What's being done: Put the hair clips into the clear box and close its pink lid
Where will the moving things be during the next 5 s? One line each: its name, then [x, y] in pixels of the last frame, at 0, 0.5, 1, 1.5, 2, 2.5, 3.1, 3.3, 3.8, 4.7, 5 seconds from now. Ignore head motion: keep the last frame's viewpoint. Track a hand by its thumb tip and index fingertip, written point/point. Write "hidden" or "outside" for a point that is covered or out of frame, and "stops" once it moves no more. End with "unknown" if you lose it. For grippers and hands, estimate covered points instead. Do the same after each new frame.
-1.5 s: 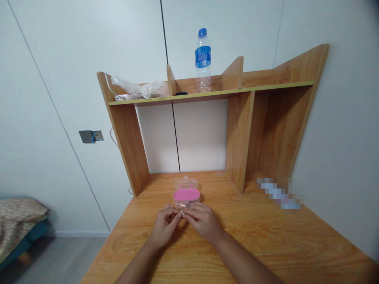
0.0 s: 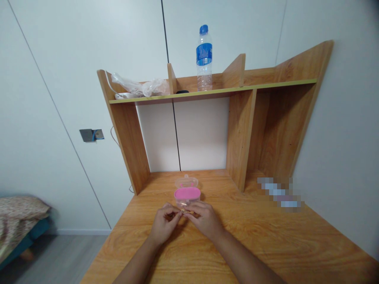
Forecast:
small pale hair clip: [183, 211] [183, 212] [182, 213] [183, 212] [196, 190] stops
small pink hair clip: hidden hidden hidden hidden [171, 212] [171, 212] [174, 214] [175, 215] [180, 214] [183, 215] [182, 216]
left hand: [183, 212]/[184, 216] [184, 214]/[187, 216] [183, 212]/[184, 217] [182, 211]/[184, 216] [166, 202]/[169, 202] [163, 204]/[167, 202] [173, 216]/[174, 216] [174, 216]/[174, 218] [180, 214]/[179, 217] [183, 217]/[184, 216] [182, 215]/[183, 217]
right hand: [185, 214]/[182, 209] [186, 213]/[182, 211] [185, 214]/[181, 211] [186, 213]/[183, 213] [199, 192]/[198, 191] [201, 192]/[199, 190] [204, 192]/[201, 191] [204, 193]/[201, 192] [190, 213]/[184, 207] [183, 216]/[183, 217] [182, 217]/[183, 217]

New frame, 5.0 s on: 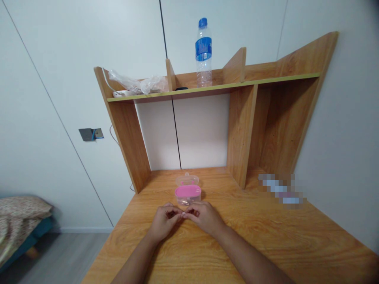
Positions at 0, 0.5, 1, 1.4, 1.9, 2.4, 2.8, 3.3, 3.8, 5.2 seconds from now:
left hand: [183, 213]/[184, 215] [183, 213]/[183, 215] [184, 215]/[183, 215] [184, 214]/[184, 213] [185, 214]/[185, 213] [177, 207]/[177, 207] [179, 208]/[180, 207] [185, 213]/[186, 211] [185, 214]/[187, 213] [184, 213]/[184, 215]
right hand: [183, 215]/[184, 215] [187, 214]/[185, 214] [184, 216]/[179, 212] [184, 215]/[181, 213] [186, 213]/[182, 212] [188, 206]/[190, 204] [188, 207]/[188, 205] [185, 213]/[182, 209] [184, 216]/[183, 212] [187, 213]/[180, 212]

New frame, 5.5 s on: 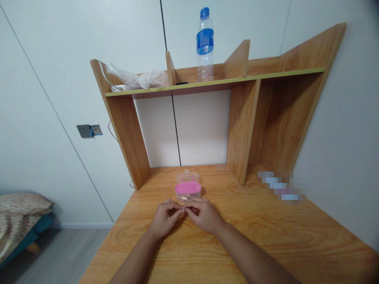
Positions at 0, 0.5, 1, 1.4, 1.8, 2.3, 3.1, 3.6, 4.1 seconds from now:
small pink hair clip: [185, 208] [183, 209] [195, 192] [195, 189] hidden hidden hidden hidden hidden
small dark hair clip: hidden hidden hidden [172, 209] [172, 209] [174, 208] [182, 210] stops
left hand: [184, 210]/[184, 212] [184, 209]/[184, 213] [179, 205]/[181, 210] [167, 199]/[171, 199] [170, 207]/[171, 204] [173, 207]/[173, 209] [182, 209]/[181, 209] [184, 209]/[184, 210] [183, 209]/[183, 211]
right hand: [188, 209]/[182, 209] [186, 211]/[182, 211] [196, 193]/[196, 192] [196, 189]/[196, 188] [202, 190]/[199, 188] [203, 190]/[199, 188] [183, 214]/[179, 207] [185, 210]/[182, 209] [184, 211]/[178, 208]

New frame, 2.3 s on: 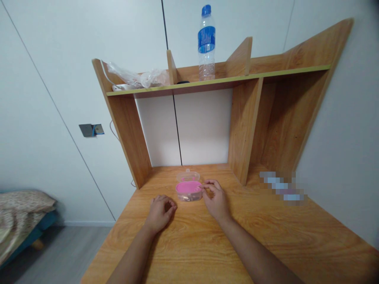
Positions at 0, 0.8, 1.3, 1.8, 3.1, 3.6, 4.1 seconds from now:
small dark hair clip: [175, 207] [183, 210] [185, 207] [183, 208] [183, 208] [182, 202] [182, 203]
left hand: [174, 206]/[174, 208] [183, 208]/[182, 208] [185, 208]/[185, 209] [184, 209]/[184, 210] [185, 209]/[186, 211] [181, 204]/[183, 203] [181, 204]/[184, 203]
right hand: [204, 190]/[200, 188] [184, 214]/[180, 206] [186, 210]/[183, 208] [185, 211]/[179, 208] [187, 210]/[184, 211] [189, 205]/[182, 202] [188, 206]/[182, 203]

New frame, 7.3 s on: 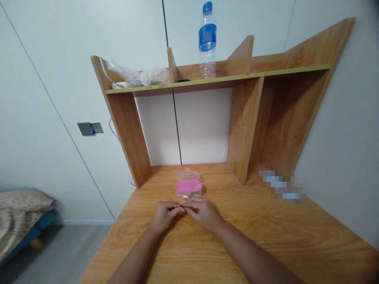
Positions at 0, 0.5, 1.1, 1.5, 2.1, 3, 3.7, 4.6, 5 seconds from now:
small dark hair clip: [184, 207] [184, 205] [184, 206] [184, 207] [184, 207] [183, 205] [193, 184] stops
small light-colored hair clip: hidden hidden hidden hidden hidden hidden [165, 206] [170, 206] [182, 207]
left hand: [184, 208]/[185, 209] [184, 206]/[184, 208] [184, 206]/[185, 212] [185, 207]/[184, 212] [183, 205]/[183, 210] [181, 203]/[183, 211] [157, 191]/[161, 192] [168, 204]/[169, 206] [183, 207]/[182, 208]
right hand: [185, 208]/[180, 208] [186, 207]/[182, 204] [185, 209]/[183, 207] [184, 210]/[182, 207] [184, 211]/[180, 208] [187, 207]/[185, 206] [195, 184]/[194, 182] [202, 186]/[199, 186] [183, 211]/[179, 204]

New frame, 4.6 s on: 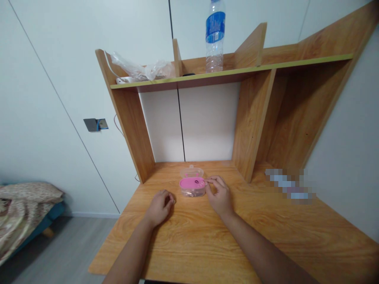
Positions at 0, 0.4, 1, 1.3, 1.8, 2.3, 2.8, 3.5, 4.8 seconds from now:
small light-colored hair clip: [174, 202] [186, 204] [186, 202] [187, 202] [187, 202] [188, 201] [188, 200] [188, 200] [187, 196]
left hand: [172, 200]/[173, 202] [187, 203]/[186, 204] [187, 203]/[184, 202] [188, 204]/[187, 204] [187, 204]/[187, 203] [186, 204]/[190, 201] [186, 204]/[190, 201] [185, 203]/[188, 201] [183, 201]/[184, 200]
right hand: [206, 184]/[203, 183] [187, 208]/[183, 201] [189, 204]/[185, 203] [189, 204]/[187, 202] [188, 204]/[184, 204] [190, 202]/[187, 201] [190, 202]/[189, 200] [190, 202]/[188, 200] [192, 196]/[190, 194]

